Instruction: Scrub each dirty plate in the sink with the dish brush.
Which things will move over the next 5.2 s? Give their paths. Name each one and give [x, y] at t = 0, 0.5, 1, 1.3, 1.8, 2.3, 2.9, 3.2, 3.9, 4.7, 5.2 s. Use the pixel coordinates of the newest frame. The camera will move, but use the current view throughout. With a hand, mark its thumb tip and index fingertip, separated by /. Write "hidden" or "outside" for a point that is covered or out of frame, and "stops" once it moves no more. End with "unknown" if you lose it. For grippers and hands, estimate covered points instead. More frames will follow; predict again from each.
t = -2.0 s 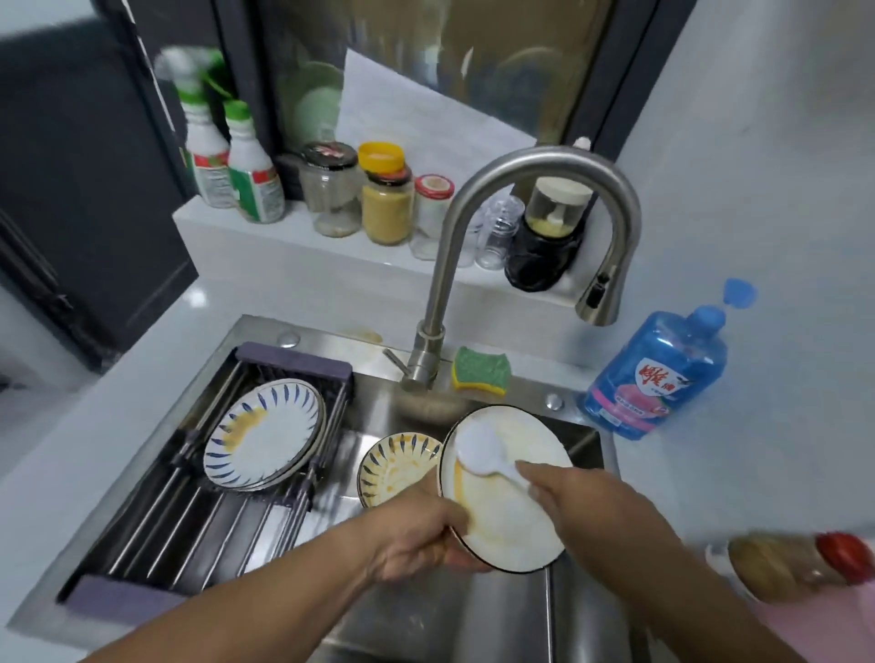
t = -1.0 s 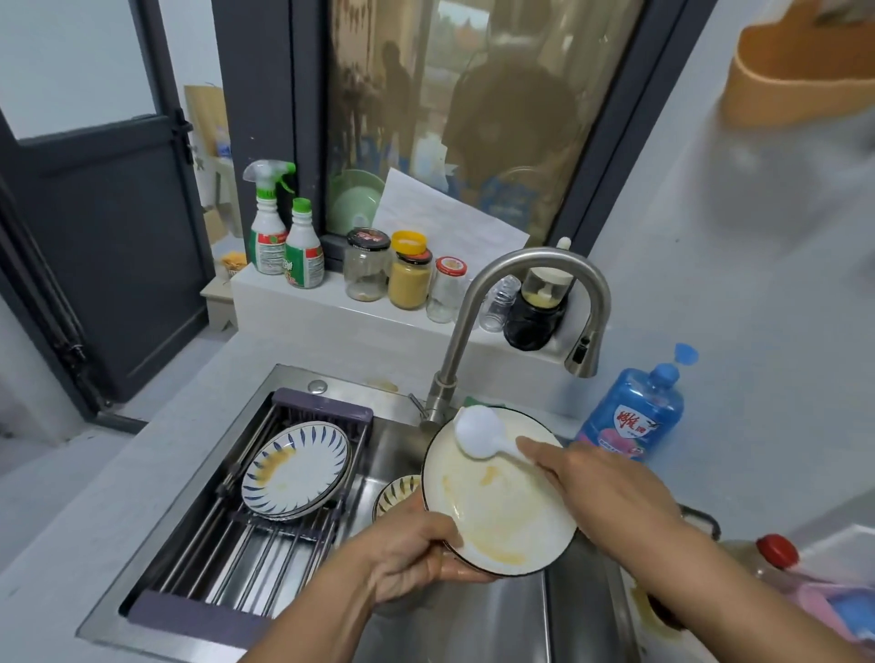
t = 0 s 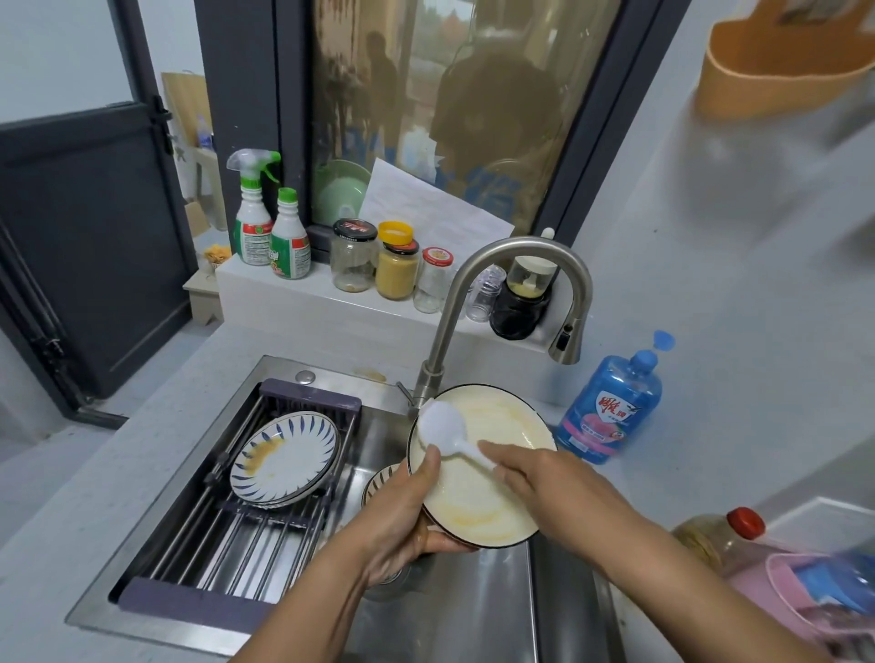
cream plate with dark rim: [479, 472] [460, 451] [476, 463] [465, 451] [460, 470] [467, 471] [435, 406] [439, 431] [465, 474] [433, 490] [436, 492]
white dish brush with gray handle: [489, 463] [542, 459] [485, 449] [475, 493] [498, 463] [486, 450] [495, 490] [560, 443] [527, 440] [480, 474] [471, 479]
left hand: [441, 449]/[463, 456] [446, 471]/[440, 443] [477, 518]/[478, 476] [460, 510]/[463, 471] [412, 448]/[444, 461] [425, 452]/[458, 469] [395, 414]/[419, 423] [384, 424]/[417, 436] [438, 518]/[466, 468] [434, 521]/[434, 464] [436, 510]/[433, 448]
right hand: [493, 464]/[475, 436] [561, 476]/[529, 442] [493, 449]/[475, 423] [480, 486]/[456, 475] [502, 460]/[477, 438] [501, 455]/[467, 428] [491, 470]/[467, 464] [509, 426]/[522, 427] [500, 418]/[497, 439] [481, 476]/[460, 449] [471, 486]/[455, 450]

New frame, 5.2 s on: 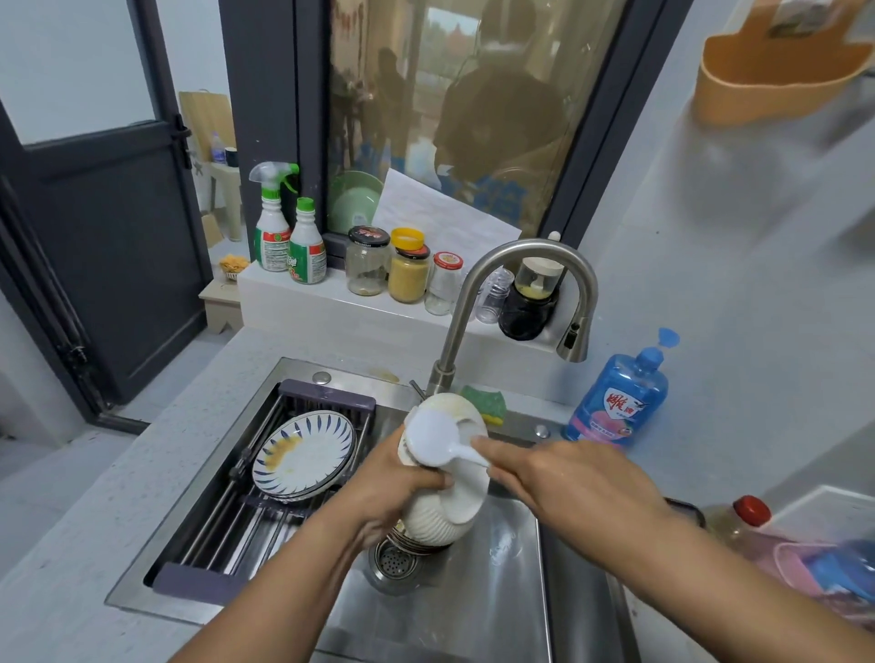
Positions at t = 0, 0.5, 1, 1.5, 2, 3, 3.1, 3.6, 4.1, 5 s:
cream plate with dark rim: [451, 478] [429, 446] [451, 457] [428, 454] [428, 440] [442, 430] [435, 433] [452, 429] [435, 413] [429, 439]
white dish brush with gray handle: [485, 461] [565, 427] [532, 418] [474, 429] [495, 411] [528, 371] [496, 383] [497, 405] [577, 404] [492, 401]
left hand: [452, 494]/[448, 438] [415, 479]/[420, 424] [438, 478]/[443, 428] [425, 466]/[423, 440] [426, 463]/[424, 438] [443, 437]/[435, 403] [432, 435]/[424, 401] [446, 445]/[442, 417] [429, 436]/[408, 400] [421, 466]/[424, 430]
right hand: [486, 466]/[470, 435] [540, 424]/[526, 404] [484, 454]/[477, 381] [468, 433]/[448, 401] [491, 410]/[468, 390] [493, 373]/[477, 324] [500, 391]/[468, 352] [499, 397]/[473, 377] [536, 398]/[526, 390] [493, 396]/[465, 378]

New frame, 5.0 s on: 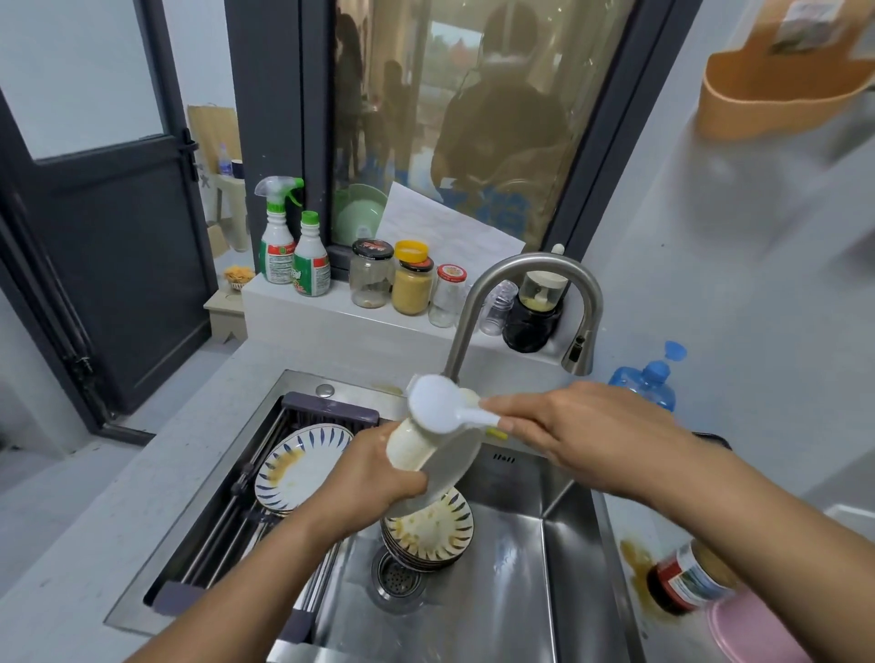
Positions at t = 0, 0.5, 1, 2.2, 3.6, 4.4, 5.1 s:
cream plate with dark rim: [433, 457] [434, 463] [419, 442] [454, 478] [432, 514] [429, 520] [431, 523]
white dish brush with gray handle: [498, 420] [477, 443] [495, 456] [530, 475] [499, 558] [513, 555] [499, 571]
left hand: [425, 485]/[428, 448] [438, 478]/[424, 432] [395, 409]/[401, 407] [458, 505]/[463, 480] [461, 525]/[456, 493] [393, 519]/[383, 502] [416, 491]/[396, 471]
right hand: [498, 416]/[470, 396] [479, 445]/[457, 416] [495, 455]/[475, 434] [511, 480]/[510, 475] [494, 558]/[500, 566] [504, 567]/[508, 572] [505, 516]/[512, 502]

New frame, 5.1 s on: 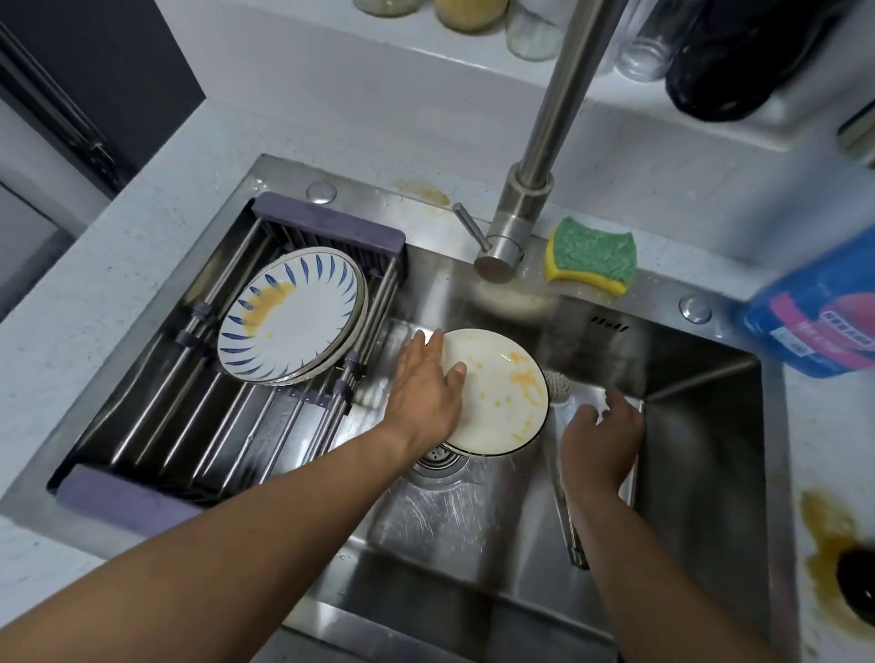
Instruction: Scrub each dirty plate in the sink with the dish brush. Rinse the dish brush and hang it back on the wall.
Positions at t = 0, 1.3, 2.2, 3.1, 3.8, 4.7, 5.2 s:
stack of blue-patterned white plates: [291, 314] [296, 321] [488, 385] [482, 388] stops
curved steel faucet spout: [580, 55] [580, 55] [580, 55] [580, 55] outside outside outside
left hand: [457, 361]/[431, 326] [254, 385]/[247, 342] [411, 391]/[430, 369] [423, 371]/[421, 346] [437, 275]/[453, 279] [452, 270]/[473, 288] [454, 242]/[447, 260]
right hand: [592, 409]/[607, 387] [365, 278]/[354, 282] [553, 417]/[529, 393] [530, 417]/[525, 394] outside outside unknown

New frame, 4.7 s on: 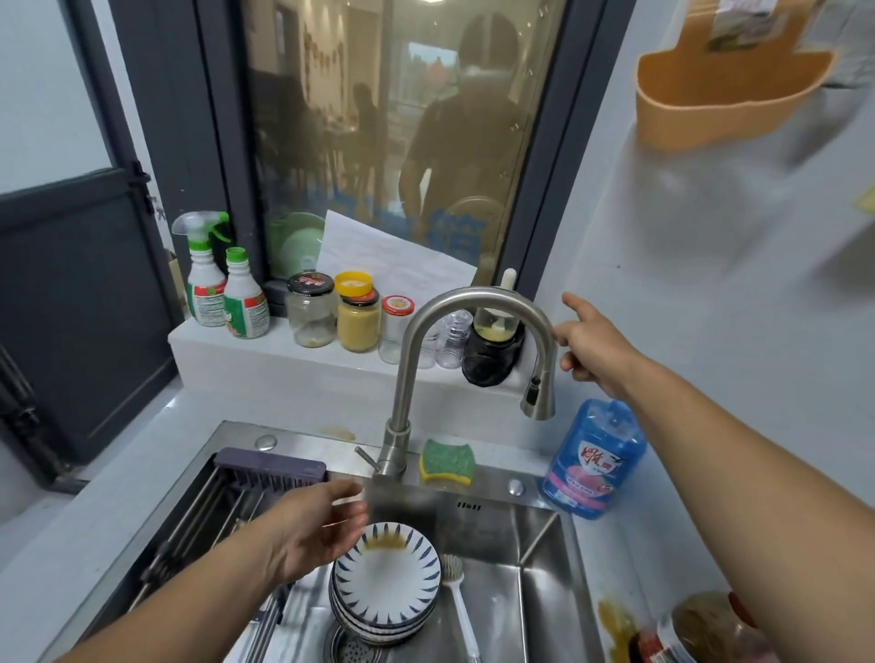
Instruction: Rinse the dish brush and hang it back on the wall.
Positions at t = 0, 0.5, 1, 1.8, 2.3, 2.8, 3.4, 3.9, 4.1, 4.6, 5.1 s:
white dish brush with gray handle: [466, 629] [466, 629] [466, 629] [466, 629] [469, 638] [496, 576] [501, 586] [523, 596] [525, 605] [529, 599] [520, 590]
curved steel faucet spout: [479, 297] [448, 316] [456, 319] stops
left hand: [354, 489]/[366, 496] [355, 473]/[352, 483] [359, 479]/[356, 493] [428, 531]/[441, 550] [443, 543]/[459, 561] [381, 460]/[384, 479] [378, 441]/[375, 482] [371, 450]/[369, 469] [369, 446]/[374, 466] [369, 446]/[381, 466] [374, 454]/[386, 480]
right hand: [564, 334]/[564, 294] [541, 375]/[524, 315] [504, 607]/[501, 602] [467, 581]/[463, 581] [459, 629]/[458, 628] [471, 575]/[473, 583] [472, 577]/[496, 608] [484, 578]/[507, 616] [489, 587]/[514, 628] [491, 581]/[518, 620] [483, 572]/[508, 607]

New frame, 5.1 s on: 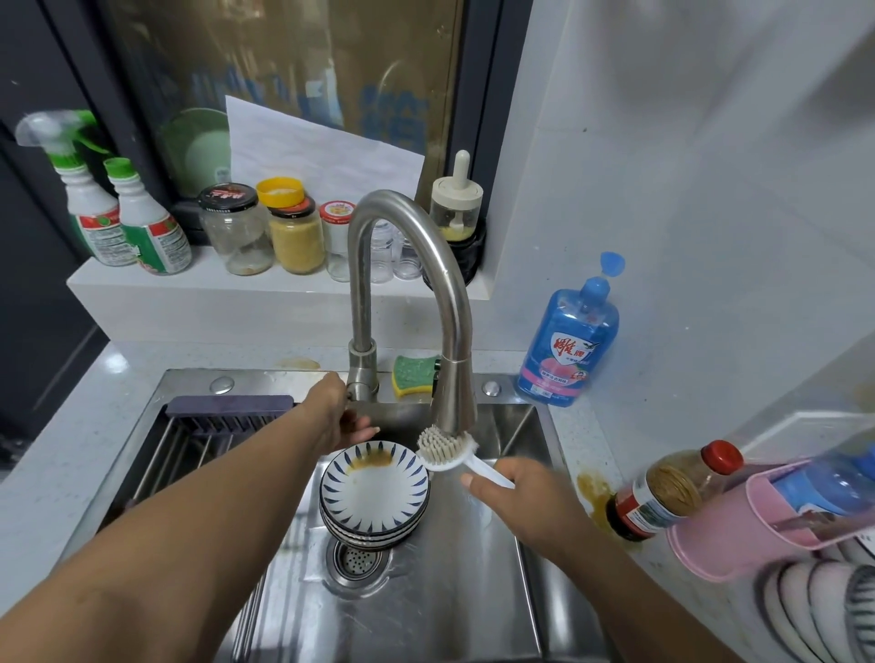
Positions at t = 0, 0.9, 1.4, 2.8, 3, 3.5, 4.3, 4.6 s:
white dish brush with gray handle: [506, 483] [513, 482] [494, 491] [480, 504] [478, 487] [478, 478] [480, 484] [476, 490]
left hand: [339, 378]/[357, 402] [436, 419]/[466, 439] [432, 428]/[446, 440] [440, 446]/[455, 444] [436, 429]/[451, 440] [435, 439]/[444, 435] [428, 438]/[442, 438] [427, 438]/[438, 440]
right hand: [467, 471]/[495, 497] [481, 469]/[500, 471] [482, 486]/[481, 498] [467, 497]/[460, 480] [464, 484]/[458, 457] [460, 470]/[461, 460] [456, 479]/[452, 464] [451, 486]/[441, 473]

